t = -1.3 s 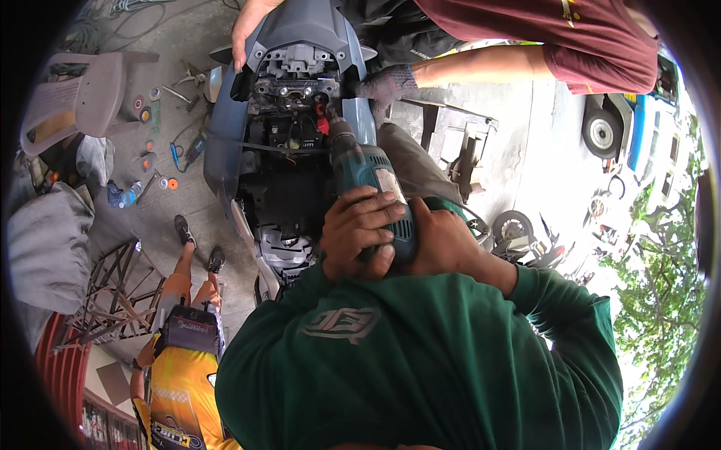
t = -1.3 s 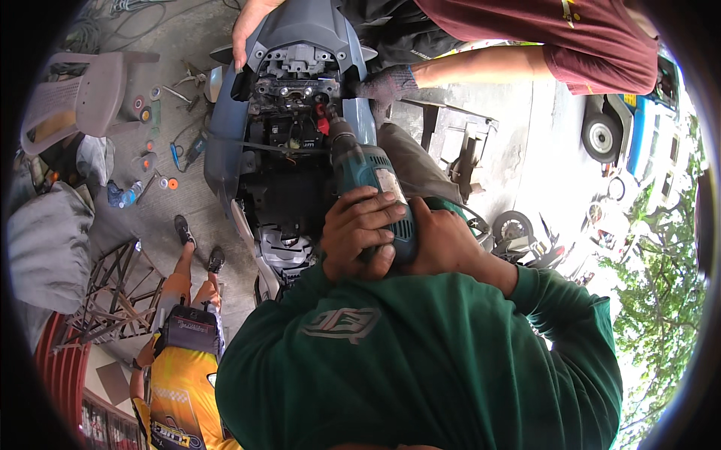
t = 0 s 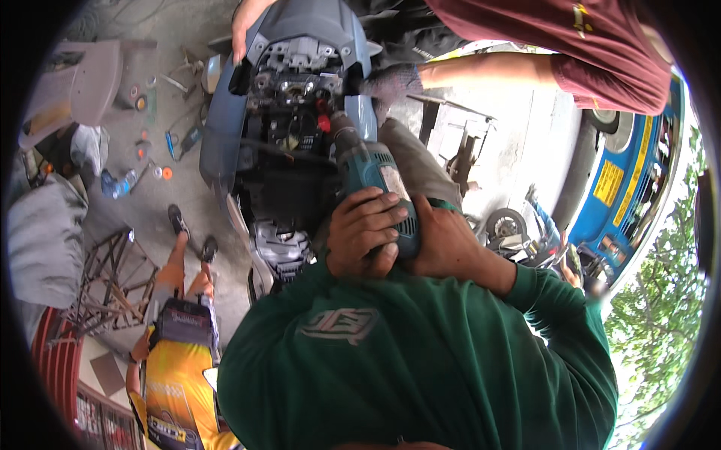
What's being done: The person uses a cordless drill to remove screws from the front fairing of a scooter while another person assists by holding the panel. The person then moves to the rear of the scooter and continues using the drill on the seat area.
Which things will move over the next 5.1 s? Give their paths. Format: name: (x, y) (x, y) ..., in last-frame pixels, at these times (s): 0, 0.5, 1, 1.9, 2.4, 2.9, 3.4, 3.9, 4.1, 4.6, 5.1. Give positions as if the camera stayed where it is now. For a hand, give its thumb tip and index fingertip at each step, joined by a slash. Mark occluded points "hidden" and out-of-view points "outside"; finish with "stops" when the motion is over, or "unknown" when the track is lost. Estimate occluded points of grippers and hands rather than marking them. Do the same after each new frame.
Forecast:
teal power drill: (372, 178) (372, 179) (374, 187) (359, 285) outside outside (156, 347) (189, 145) (149, 126) (40, 229) hidden
left hand: (388, 246)/(388, 234) (386, 242)/(388, 233) (394, 247)/(395, 238) (412, 340)/(410, 327) (470, 421)/(467, 431) (416, 371)/(415, 382) (379, 315)/(373, 317) (392, 292)/(391, 289) (394, 290)/(395, 287) (386, 305)/(385, 303) (363, 320)/(363, 317)
right hand: (403, 254)/(418, 208) (401, 253)/(422, 205) (400, 258)/(410, 205) (425, 320)/(400, 266) (522, 434)/(389, 441) outside (169, 431)/(85, 367) (237, 114)/(148, 120) (188, 80)/(122, 101) (30, 237)/(43, 185) (397, 239)/(395, 238)

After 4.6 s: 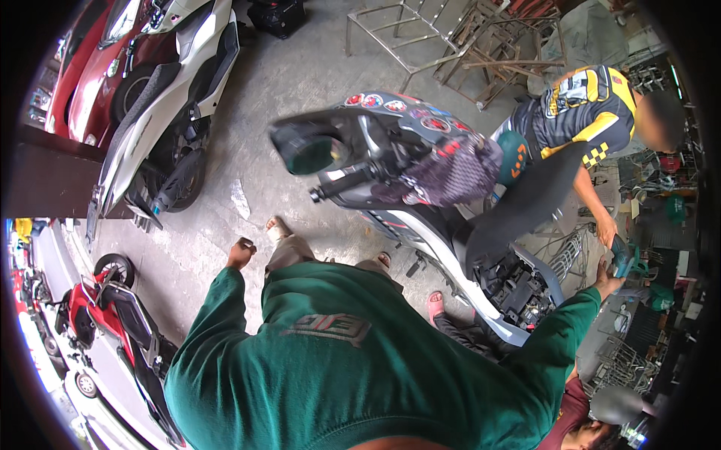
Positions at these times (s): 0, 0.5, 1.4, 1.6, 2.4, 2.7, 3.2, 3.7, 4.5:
teal power drill: (622, 260) hidden hidden hidden (569, 203) (569, 203) (569, 203) (569, 203) (562, 207)
left hand: (254, 247)/(252, 246) (228, 190)/(229, 192) (278, 59)/(276, 59) (316, 34)/(314, 33) (445, 115)/(447, 119) (485, 159)/(487, 163) (508, 181)/(508, 179) (536, 182)/(535, 177) (553, 205)/(562, 198)
right hand: (626, 278)/(618, 267) (425, 333)/(429, 332) (289, 138)/(286, 141) (296, 113)/(294, 116) (487, 90)/(502, 100) (523, 108)/(534, 117) (547, 138)/(554, 154) (565, 178)/(566, 187) (572, 189)/(564, 186)

